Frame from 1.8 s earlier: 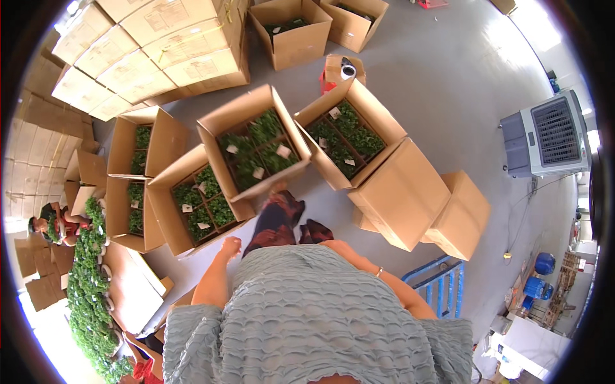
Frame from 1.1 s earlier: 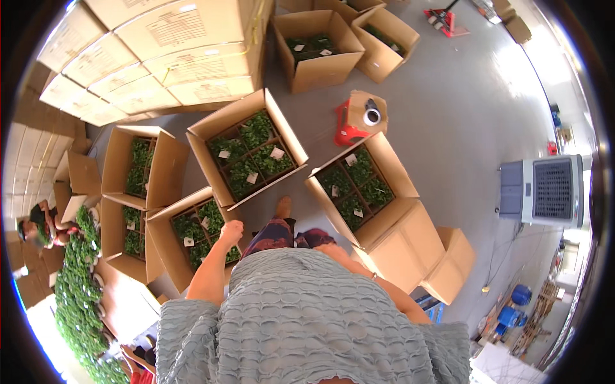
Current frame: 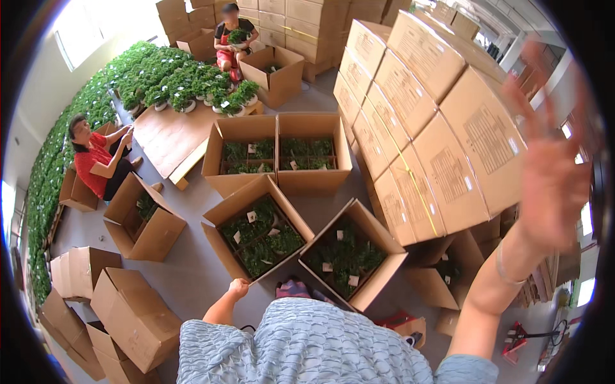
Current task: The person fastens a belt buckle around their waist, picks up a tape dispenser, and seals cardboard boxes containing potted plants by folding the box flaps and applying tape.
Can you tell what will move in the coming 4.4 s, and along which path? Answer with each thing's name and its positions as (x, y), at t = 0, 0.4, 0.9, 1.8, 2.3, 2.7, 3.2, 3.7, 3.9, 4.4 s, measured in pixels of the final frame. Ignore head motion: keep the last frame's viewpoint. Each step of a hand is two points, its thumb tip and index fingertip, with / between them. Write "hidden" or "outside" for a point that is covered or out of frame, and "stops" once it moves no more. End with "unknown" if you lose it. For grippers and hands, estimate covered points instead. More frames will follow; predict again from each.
left hand: (248, 282)/(251, 282) (264, 304)/(265, 301) (264, 305)/(266, 304) (240, 331)/(241, 329) (334, 361)/(332, 358) (413, 328)/(413, 328) (416, 328)/(412, 327) unknown
right hand: (524, 187)/(514, 149) (561, 201)/(555, 174) (557, 191)/(536, 139) (344, 294)/(338, 289) (413, 295)/(410, 294) (420, 291)/(414, 289) (403, 272)/(398, 269) (417, 308)/(410, 310) (443, 312)/(437, 314) (450, 311)/(441, 316)

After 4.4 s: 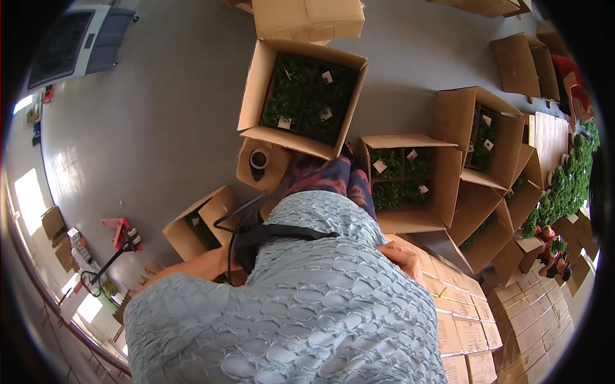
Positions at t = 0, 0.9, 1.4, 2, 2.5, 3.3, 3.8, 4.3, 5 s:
right hand: (373, 268)/(370, 251) (367, 253)/(364, 247) (360, 268)/(357, 256) (348, 267)/(350, 250) (343, 252)/(347, 237) (346, 246)/(350, 233) (352, 254)/(363, 239) (358, 265)/(363, 258) (367, 254)/(368, 244)

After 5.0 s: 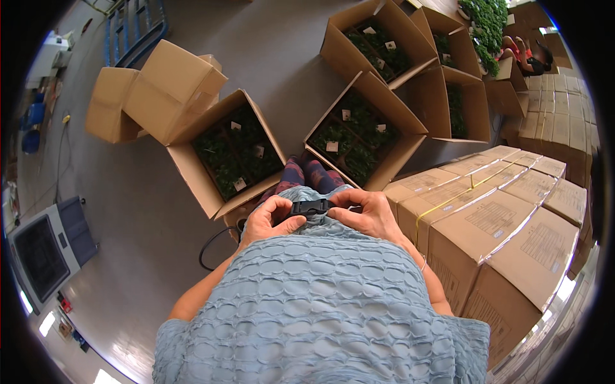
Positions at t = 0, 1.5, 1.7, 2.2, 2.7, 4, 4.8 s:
left hand: (302, 219)/(293, 210) (263, 229)/(264, 225) (245, 237)/(252, 222) (244, 235)/(250, 221) (282, 236)/(277, 221) (273, 218)/(266, 220) (278, 227)/(276, 222)
right hand: (333, 214)/(332, 207) (290, 222)/(293, 212) (291, 215)/(294, 208) (298, 220)/(298, 211) (300, 222)/(299, 210) (296, 229)/(298, 210) (292, 225)/(297, 214)

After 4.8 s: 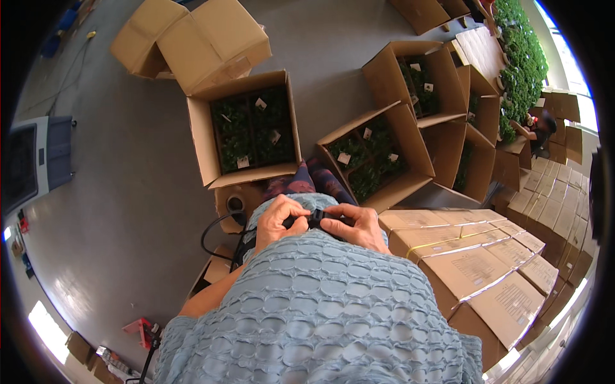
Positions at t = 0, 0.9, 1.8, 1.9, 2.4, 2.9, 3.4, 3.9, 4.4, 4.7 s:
left hand: (303, 220)/(303, 215) (297, 226)/(280, 229) (272, 216)/(268, 212) (271, 218)/(268, 211) (295, 222)/(300, 207) (378, 157)/(401, 103) (309, 220)/(309, 213) (305, 222)/(304, 210) (299, 227)/(296, 222) (302, 224)/(299, 212)
right hand: (322, 223)/(324, 213) (319, 211)/(321, 219) (321, 215)/(321, 219) (318, 214)/(318, 218) (325, 209)/(322, 216) (323, 218)/(325, 225) (335, 219)/(333, 227) (330, 218)/(331, 226) (322, 219)/(329, 229) (324, 216)/(326, 225)

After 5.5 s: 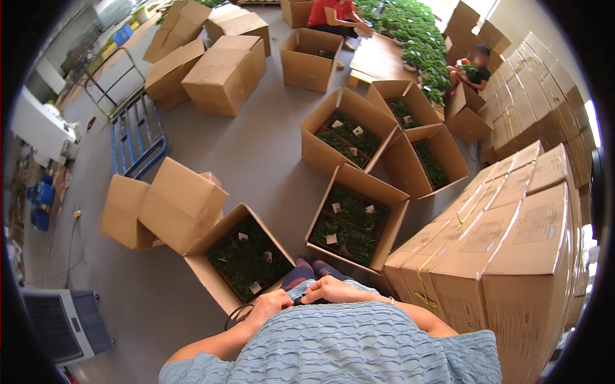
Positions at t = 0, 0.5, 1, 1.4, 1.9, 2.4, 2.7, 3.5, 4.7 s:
left hand: (294, 310)/(292, 305) (291, 305)/(286, 303) (295, 306)/(292, 303) (279, 307)/(278, 306) (281, 325)/(279, 312) (276, 306)/(275, 303) (264, 313)/(262, 309) (260, 310)/(262, 301) (288, 308)/(289, 295)
right hand: (303, 299)/(310, 305) (307, 299)/(312, 304) (305, 298)/(310, 304) (305, 300)/(311, 304) (303, 301)/(310, 305) (311, 299)/(319, 300) (310, 297)/(316, 299) (324, 274)/(321, 269) (356, 294)/(351, 287)

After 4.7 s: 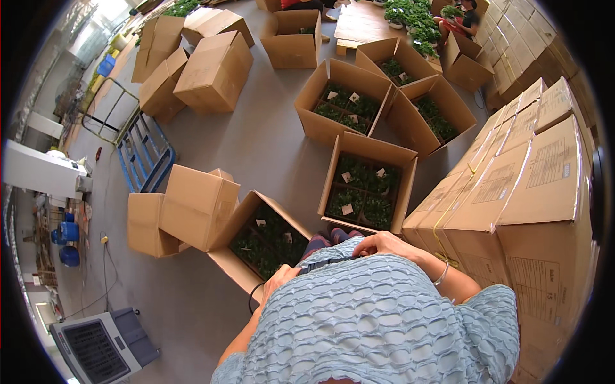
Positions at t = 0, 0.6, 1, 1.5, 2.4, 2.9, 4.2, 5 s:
left hand: (300, 284)/(300, 271) (280, 286)/(280, 266) (300, 268)/(305, 248) (289, 262)/(294, 244) (289, 264)/(296, 248) (311, 255)/(318, 242) (291, 276)/(290, 265) (298, 278)/(298, 272)
right hand: (361, 261)/(357, 255) (351, 265)/(344, 259) (384, 253)/(376, 251) (309, 246)/(313, 243) (398, 294)/(400, 286) (409, 299)/(411, 294) (310, 268)/(315, 265) (302, 277)/(301, 265)

